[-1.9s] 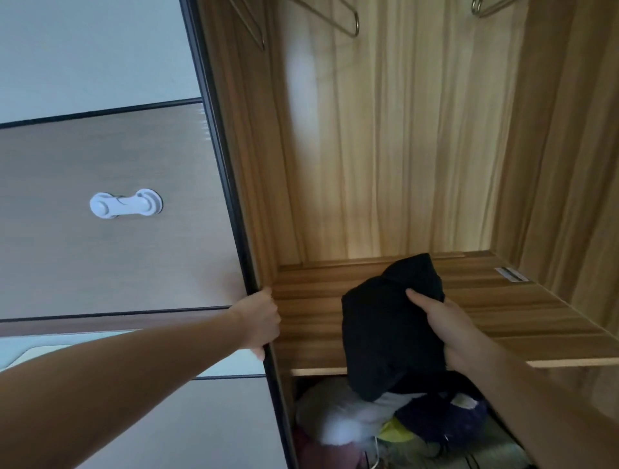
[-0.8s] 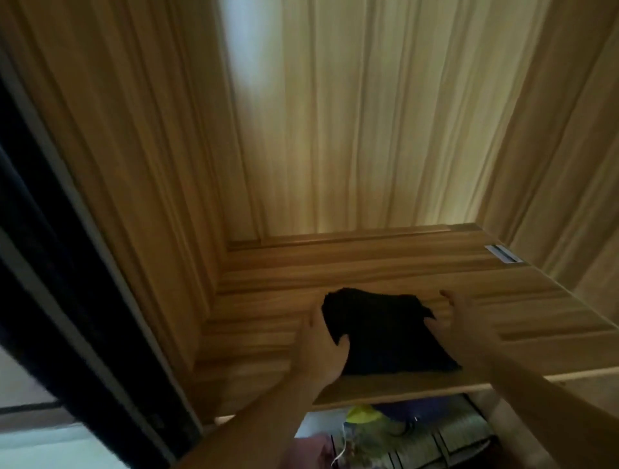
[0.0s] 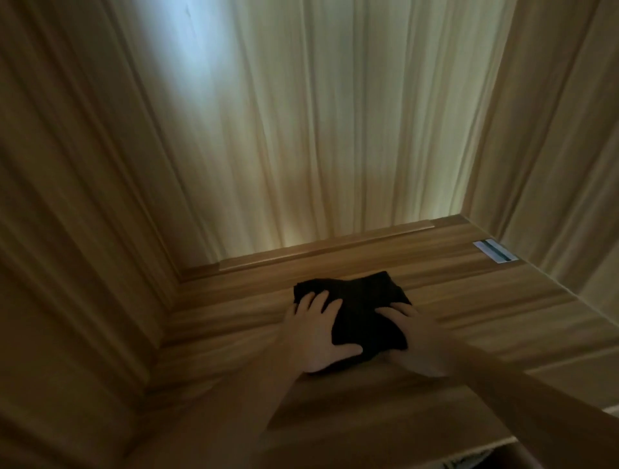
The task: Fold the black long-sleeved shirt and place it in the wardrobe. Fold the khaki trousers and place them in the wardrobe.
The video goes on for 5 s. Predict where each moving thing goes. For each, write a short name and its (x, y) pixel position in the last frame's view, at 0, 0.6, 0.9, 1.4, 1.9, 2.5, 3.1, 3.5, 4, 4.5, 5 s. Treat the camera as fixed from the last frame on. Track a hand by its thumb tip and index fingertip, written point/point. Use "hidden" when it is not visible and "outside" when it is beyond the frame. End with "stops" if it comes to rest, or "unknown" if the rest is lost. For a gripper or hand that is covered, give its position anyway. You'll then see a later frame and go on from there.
black long-sleeved shirt: (353, 314) (373, 390) hidden hidden hidden hidden hidden hidden hidden hidden hidden

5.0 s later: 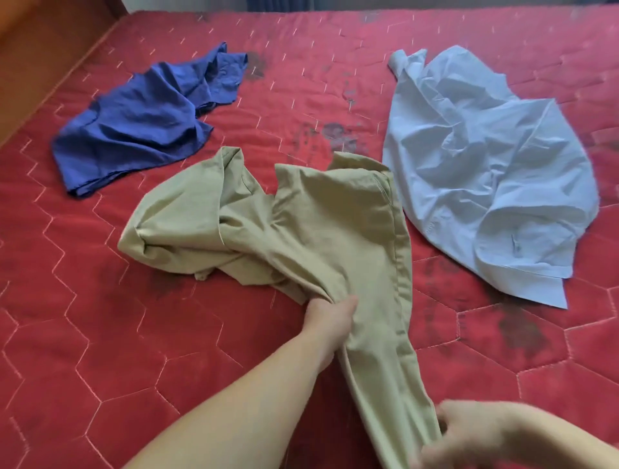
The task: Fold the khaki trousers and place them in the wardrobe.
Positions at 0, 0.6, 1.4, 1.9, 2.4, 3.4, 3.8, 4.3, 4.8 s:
khaki trousers: (309, 237) (392, 264) (562, 237) outside hidden hidden hidden hidden hidden
left hand: (356, 298)/(352, 300) (429, 283)/(425, 293) (541, 156)/(555, 145) unknown
right hand: (403, 415)/(399, 428) (462, 179)/(460, 176) outside unknown

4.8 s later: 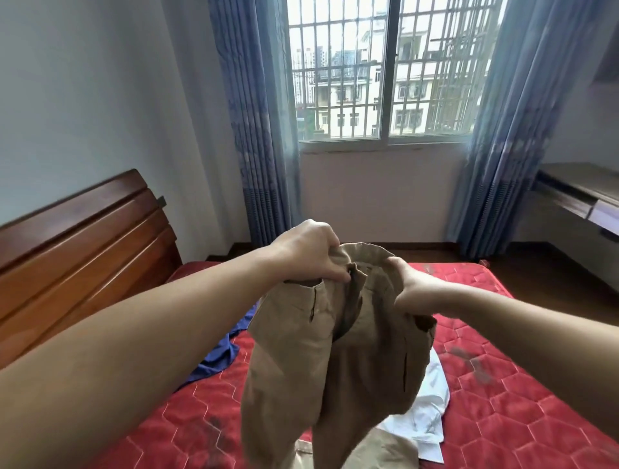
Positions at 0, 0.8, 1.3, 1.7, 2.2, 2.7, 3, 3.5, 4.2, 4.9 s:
khaki trousers: (339, 353) (338, 319) (358, 328) (346, 311) (381, 309) (385, 317) (388, 324) (355, 306) (382, 305) (355, 309)
left hand: (347, 277)/(324, 268) (313, 273)/(303, 266) (300, 252)/(283, 264) (326, 224)/(313, 238) (331, 201)/(332, 209) (331, 206)/(325, 214) (331, 211)/(325, 220) (319, 212)/(313, 220) (395, 243)/(377, 199) (346, 202)/(354, 191)
right hand: (401, 310)/(383, 259) (360, 225)/(359, 232) (400, 249)/(424, 243) (386, 238)/(380, 249) (400, 231)/(391, 228) (417, 262)/(425, 242) (416, 304)/(437, 273) (385, 248)/(398, 260) (401, 191)/(393, 193) (437, 238)/(451, 230)

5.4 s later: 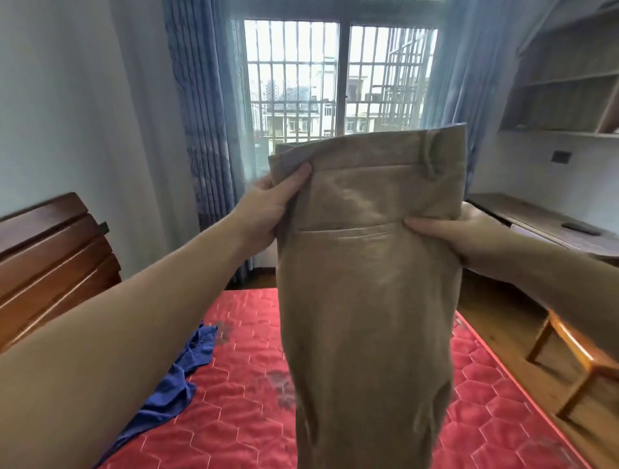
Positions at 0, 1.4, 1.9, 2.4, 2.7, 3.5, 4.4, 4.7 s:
khaki trousers: (369, 314) (473, 395) (458, 373) (470, 404) (469, 405) (490, 458) (489, 443) (488, 369)
left hand: (312, 167)/(312, 174) (440, 342)/(421, 332) (405, 317)/(403, 331) (438, 358)/(432, 356) (435, 363)/(430, 354) outside (437, 430)/(435, 402) (435, 322)/(426, 298)
right hand: (406, 228)/(397, 218) (508, 346)/(487, 348) (484, 321)/(481, 321) (506, 372)/(488, 368) (501, 364)/(485, 366) outside (521, 413)/(510, 395) (516, 313)/(507, 295)

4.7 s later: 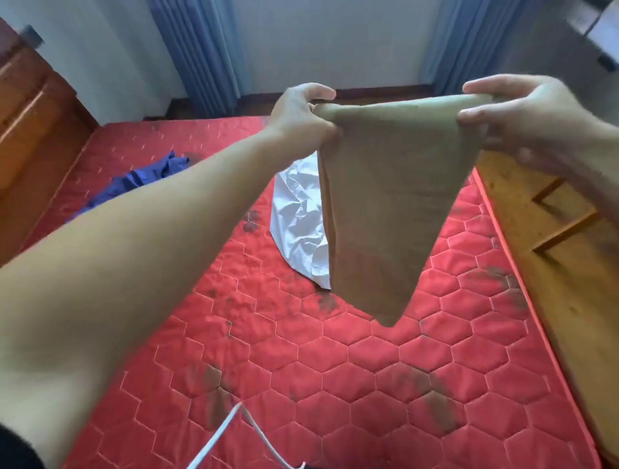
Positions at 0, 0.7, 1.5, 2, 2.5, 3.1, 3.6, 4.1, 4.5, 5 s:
khaki trousers: (392, 198) (386, 200) (404, 129) (376, 293) (365, 349) (371, 330) (372, 329) (377, 332) (373, 325) (376, 324)
left hand: (334, 134)/(335, 98) (336, 135)/(341, 134) (354, 97)/(352, 101) (335, 342)/(335, 346) (323, 380)/(324, 384) (343, 326)/(346, 324) (351, 343)/(351, 342) (348, 333)/(353, 336) (345, 316)/(344, 334) (370, 330)/(368, 305)
right hand: (456, 117)/(461, 87) (438, 145)/(441, 141) (464, 98)/(458, 94) (419, 386)/(414, 371) (389, 407)/(397, 402) (392, 351)/(395, 345) (403, 341)/(398, 340) (399, 342)/(397, 334) (397, 320)/(399, 323) (377, 329)/(382, 312)

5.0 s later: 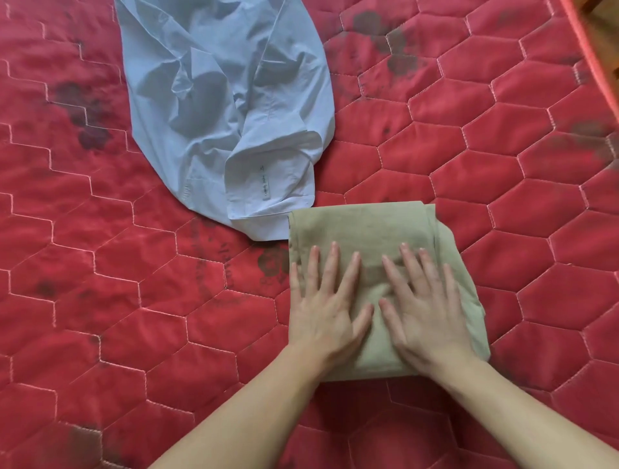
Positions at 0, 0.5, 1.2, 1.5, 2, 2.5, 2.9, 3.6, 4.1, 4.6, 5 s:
khaki trousers: (379, 290) (374, 294) (372, 291) (368, 293) (370, 296) (373, 295) (373, 295) (379, 358) (378, 350) (369, 304) (372, 301)
left hand: (369, 305)/(357, 253) (360, 257)/(336, 213) (342, 316)/(291, 280) (344, 309)/(294, 281) (348, 315)/(297, 282) (346, 314)/(297, 285) (330, 313)/(299, 310) (333, 353)/(336, 365) (310, 363)/(313, 367) (307, 278)/(307, 288) (317, 279)/(312, 298)
right hand: (383, 302)/(387, 262) (370, 257)/(382, 219) (402, 309)/(447, 289) (427, 291)/(420, 303) (441, 278)/(436, 301) (361, 275)/(370, 233) (400, 312)/(442, 285) (410, 363)/(396, 372) (456, 440)/(455, 329) (400, 287)/(408, 292) (403, 282)/(419, 295)

